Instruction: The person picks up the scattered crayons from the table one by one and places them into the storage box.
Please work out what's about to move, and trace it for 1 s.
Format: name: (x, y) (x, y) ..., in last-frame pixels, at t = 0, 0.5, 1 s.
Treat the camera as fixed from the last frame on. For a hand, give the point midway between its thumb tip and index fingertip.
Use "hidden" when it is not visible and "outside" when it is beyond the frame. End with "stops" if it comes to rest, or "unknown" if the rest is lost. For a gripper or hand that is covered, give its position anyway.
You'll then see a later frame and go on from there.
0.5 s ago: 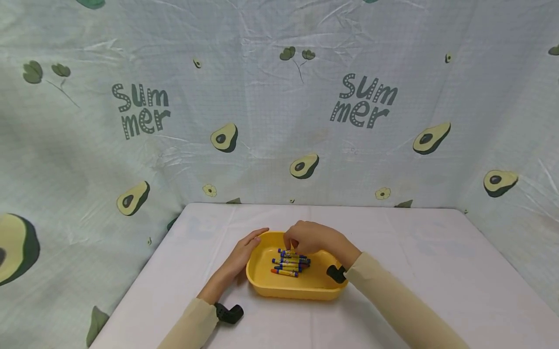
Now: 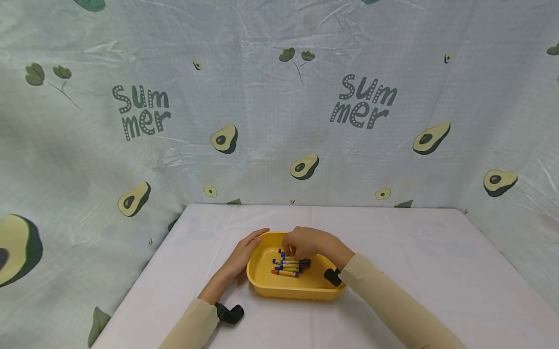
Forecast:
right hand: (289, 258) (290, 259) (313, 243)

